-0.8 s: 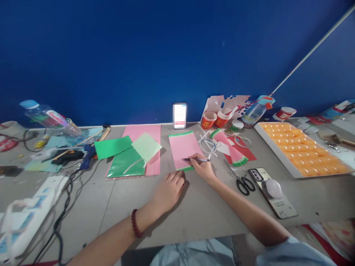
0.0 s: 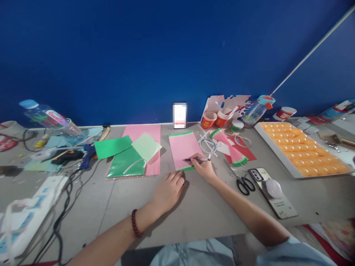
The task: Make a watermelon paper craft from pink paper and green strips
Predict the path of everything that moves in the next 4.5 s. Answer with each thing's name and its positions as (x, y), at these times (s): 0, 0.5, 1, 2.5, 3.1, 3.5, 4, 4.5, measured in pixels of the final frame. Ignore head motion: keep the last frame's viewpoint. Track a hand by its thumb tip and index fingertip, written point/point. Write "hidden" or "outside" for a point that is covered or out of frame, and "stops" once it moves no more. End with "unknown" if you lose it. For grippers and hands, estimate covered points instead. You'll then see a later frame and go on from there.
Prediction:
black pen: (196, 160) (199, 159) (199, 158) (203, 156) (205, 155) (206, 155) (206, 155) (208, 154)
right hand: (191, 159)/(190, 160) (194, 158)/(193, 160) (194, 158)/(193, 159) (200, 155)/(198, 157) (202, 154)/(201, 156) stops

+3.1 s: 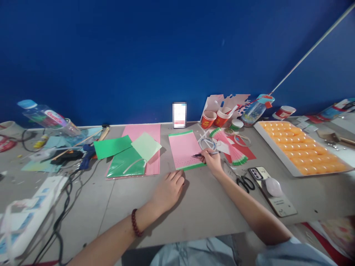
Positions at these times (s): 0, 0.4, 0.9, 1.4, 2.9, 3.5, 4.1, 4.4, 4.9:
black pen: (205, 154) (205, 155) (206, 154) (208, 153) (213, 151) stops
right hand: (202, 153)/(201, 156) (202, 153)/(201, 155) (204, 153)/(202, 155) (204, 152)/(203, 155) (210, 150)/(209, 152) (209, 150)/(209, 152) (211, 149)/(211, 151) stops

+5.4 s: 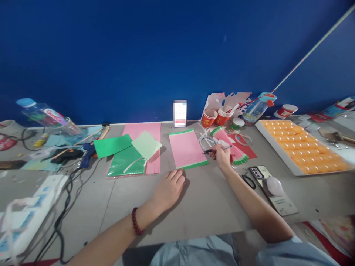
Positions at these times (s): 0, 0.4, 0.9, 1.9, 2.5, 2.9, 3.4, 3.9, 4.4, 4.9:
black pen: (216, 149) (219, 149) (219, 148) (209, 163) (234, 156) (229, 133) (188, 133) (189, 158) (193, 158) (190, 160)
pink paper with green edge strips: (187, 149) (187, 149) (187, 149) (188, 152) (198, 155) (204, 162) (189, 162) (186, 153) (186, 150) (186, 150)
left hand: (182, 182)/(184, 181) (181, 182)/(184, 182) (181, 182)/(184, 181) (179, 181)/(185, 178) (175, 193)/(183, 190) (183, 216)/(187, 216) (182, 192)/(191, 187) (188, 185)/(193, 177) (182, 188)/(189, 180) (178, 186)/(184, 176)
right hand: (214, 147)/(213, 149) (216, 146)/(215, 148) (216, 145)/(214, 148) (200, 167)/(201, 162) (226, 155)/(218, 154) (223, 141)/(217, 136) (194, 139)/(184, 137) (180, 153)/(176, 157) (181, 154)/(181, 159) (178, 158)/(185, 163)

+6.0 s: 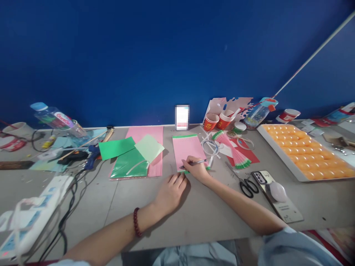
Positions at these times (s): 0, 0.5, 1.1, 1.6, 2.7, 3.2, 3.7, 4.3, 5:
black pen: (194, 164) (196, 163) (196, 163) (201, 163) (205, 162) (205, 162) (208, 160) (206, 161) (210, 158)
right hand: (183, 160)/(189, 167) (185, 159)/(192, 166) (185, 158)/(192, 166) (189, 159)/(196, 166) (193, 157)/(200, 165) (193, 158)/(200, 166) (198, 157)/(204, 163) (197, 157)/(203, 164) (202, 157)/(207, 161)

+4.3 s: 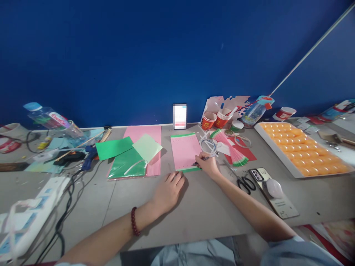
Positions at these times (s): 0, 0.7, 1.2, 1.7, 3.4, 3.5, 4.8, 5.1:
black pen: (204, 160) (208, 157) (208, 157) (211, 155) hidden (213, 153) (216, 151) (216, 151)
right hand: (195, 156)/(201, 163) (200, 156)/(205, 160) (201, 156)/(205, 161) (204, 155)/(209, 159) unknown

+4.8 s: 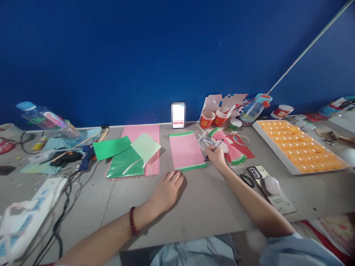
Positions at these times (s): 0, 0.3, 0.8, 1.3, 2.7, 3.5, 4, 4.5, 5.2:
black pen: (214, 149) (214, 150) (193, 164) (191, 164) (190, 164) (194, 161) (197, 160) (198, 159) (201, 158)
right hand: (207, 150)/(213, 154) (207, 148)/(213, 154) (183, 165)/(184, 162) (183, 166)/(183, 165) (182, 164)/(180, 165) (186, 163)/(186, 164) (189, 161)/(189, 164) (190, 161)/(190, 164) (194, 158)/(194, 163)

